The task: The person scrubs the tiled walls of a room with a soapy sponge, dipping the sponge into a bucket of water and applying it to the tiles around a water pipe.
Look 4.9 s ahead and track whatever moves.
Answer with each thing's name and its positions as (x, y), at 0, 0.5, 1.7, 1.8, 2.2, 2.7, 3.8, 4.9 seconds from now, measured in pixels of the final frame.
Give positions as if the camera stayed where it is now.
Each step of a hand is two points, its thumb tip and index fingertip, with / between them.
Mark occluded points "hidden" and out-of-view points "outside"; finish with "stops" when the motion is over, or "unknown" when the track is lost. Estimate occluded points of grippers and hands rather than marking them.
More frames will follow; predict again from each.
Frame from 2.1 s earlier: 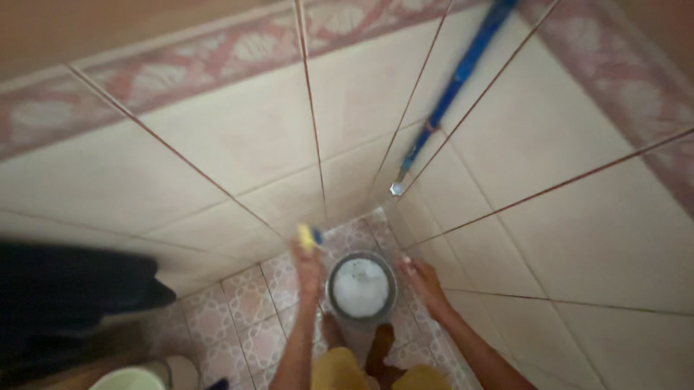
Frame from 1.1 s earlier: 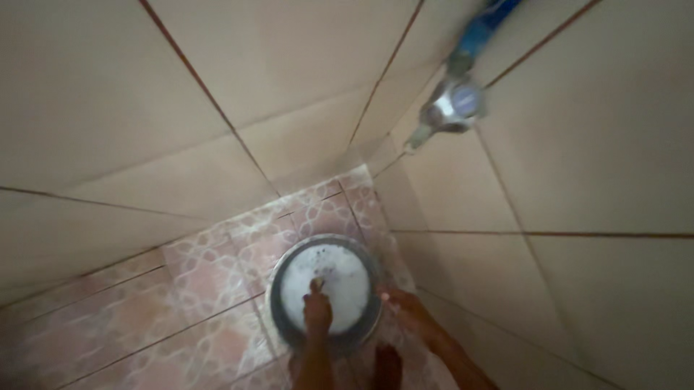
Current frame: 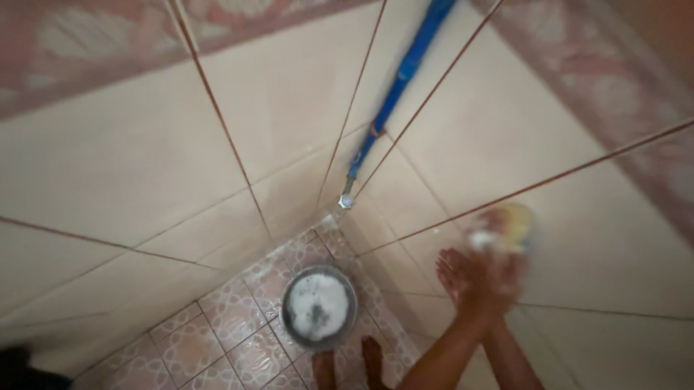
yellow and blue sponge: (512, 227) (637, 184) (448, 87) (490, 12) (430, 91) (425, 88) (570, 86) (471, 211)
left hand: (486, 258)/(470, 230) (614, 172)/(592, 123) (457, 110)/(445, 85) (501, 43)/(481, 14) (435, 99)/(431, 99) (440, 109)/(441, 105) (566, 116)/(559, 83) (469, 209)/(459, 183)
right hand: (481, 258)/(451, 250) (528, 232)/(496, 215) (546, 232)/(513, 221) (548, 233)/(517, 222) (540, 234)/(517, 223) (522, 234)/(507, 221) (529, 222)/(505, 211) (566, 248)/(533, 232)

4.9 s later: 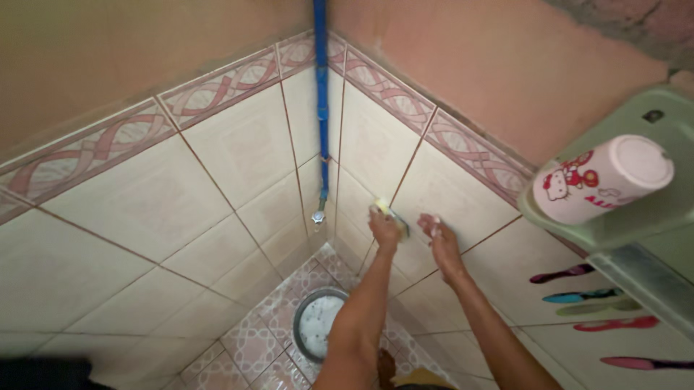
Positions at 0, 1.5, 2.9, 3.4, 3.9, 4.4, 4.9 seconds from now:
yellow and blue sponge: (390, 214) (363, 84) (469, 132) (393, 82) (368, 94) (352, 90) (344, 92)
left hand: (388, 214)/(377, 199) (366, 94)/(359, 89) (462, 157)/(464, 130) (395, 91)/(389, 69) (377, 109)/(366, 94) (354, 104)/(345, 93) (350, 101)/(340, 95)

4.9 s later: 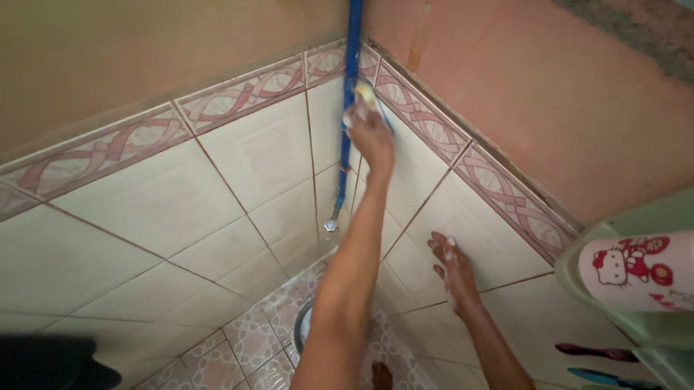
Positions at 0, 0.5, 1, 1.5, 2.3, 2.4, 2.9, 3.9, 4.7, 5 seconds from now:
yellow and blue sponge: (370, 102) (369, 140) (367, 160) (363, 157) (396, 212) (398, 215) (412, 225) (425, 125) (443, 172) (443, 171)
left hand: (375, 113)/(365, 104) (369, 137)/(362, 125) (366, 159)/(360, 152) (368, 168)/(356, 153) (399, 213)/(386, 201) (405, 217)/(396, 205) (412, 218)/(407, 207) (420, 126)/(407, 121) (445, 172)/(443, 162) (449, 169)/(445, 161)
right hand: (449, 240)/(435, 234) (447, 241)/(434, 235) (446, 240)/(434, 234) (430, 247)/(423, 234) (442, 268)/(438, 239) (442, 270)/(443, 239) (445, 272)/(456, 238) stops

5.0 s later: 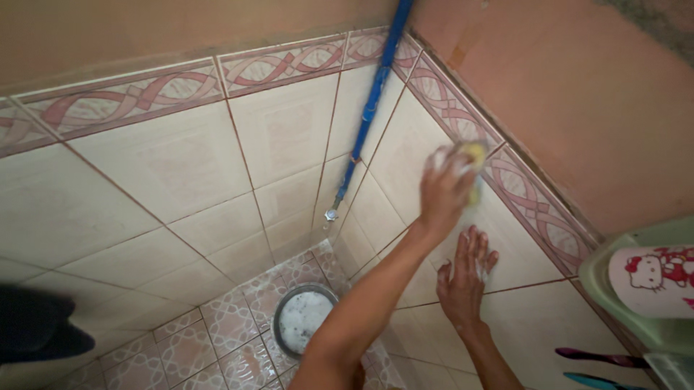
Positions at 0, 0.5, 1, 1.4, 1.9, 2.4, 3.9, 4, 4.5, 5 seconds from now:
yellow and blue sponge: (471, 167) (463, 170) (383, 146) (391, 127) (373, 188) (360, 170) (412, 243) (416, 240) (427, 220) (428, 212)
left hand: (477, 165)/(474, 156) (459, 162)/(452, 154) (384, 138)/(377, 130) (386, 129)/(382, 118) (373, 185)/(370, 189) (360, 164)/(359, 166) (408, 234)/(402, 233) (413, 231)/(408, 229) (430, 216)/(426, 208) (425, 215)/(421, 205)

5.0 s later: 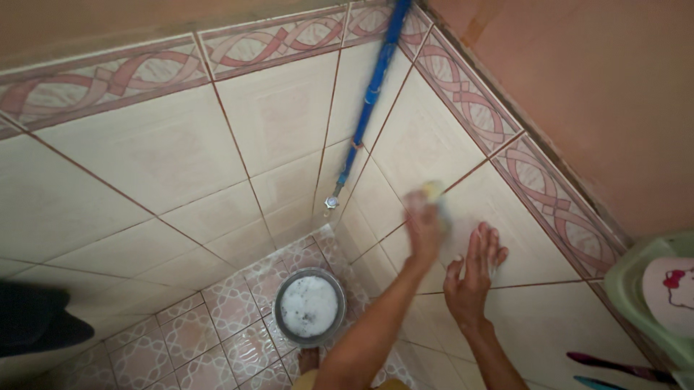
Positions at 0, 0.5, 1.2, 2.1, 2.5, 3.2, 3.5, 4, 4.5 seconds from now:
yellow and blue sponge: (435, 202) (409, 156) (406, 202) (450, 203) (450, 251) (580, 257) (593, 298) (590, 284) (577, 267)
left hand: (432, 204)/(427, 194) (409, 161)/(401, 151) (404, 196)/(390, 184) (447, 210)/(447, 194) (453, 243)/(444, 226) (572, 258)/(571, 245) (592, 294)/(597, 275) (588, 298)/(587, 281) (580, 284)/(584, 265)
right hand: (460, 258)/(477, 230) (459, 260)/(476, 230) (461, 268)/(455, 243) (445, 294)/(459, 264) (459, 319)/(473, 290) (472, 334)/(482, 314) (474, 337)/(486, 315) (469, 340)/(476, 325) (459, 341)/(466, 324)

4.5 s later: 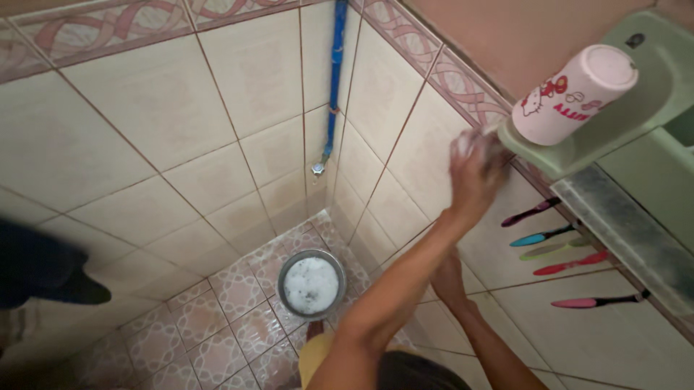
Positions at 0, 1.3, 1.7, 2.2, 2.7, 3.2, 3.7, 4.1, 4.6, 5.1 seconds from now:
yellow and blue sponge: (491, 146) (387, 200) (327, 267) (289, 292) (333, 266) (392, 186) (373, 134) (345, 165) (358, 53) (352, 93)
left hand: (497, 161)/(495, 142) (390, 210)/(379, 199) (334, 267)/(325, 265) (301, 289)/(294, 287) (330, 268)/(326, 265) (397, 205)/(394, 204) (382, 154)/(366, 138) (349, 166)/(341, 160) (360, 83)/(349, 60) (366, 108)/(364, 98)
right hand: (426, 255)/(431, 241) (409, 256)/(411, 233) (380, 256)/(378, 235) (378, 264)/(376, 248) (367, 258)/(366, 244) (397, 239)/(390, 223) (420, 225)/(413, 206) (436, 219)/(430, 203) (429, 202)/(426, 186) (423, 192)/(421, 179)

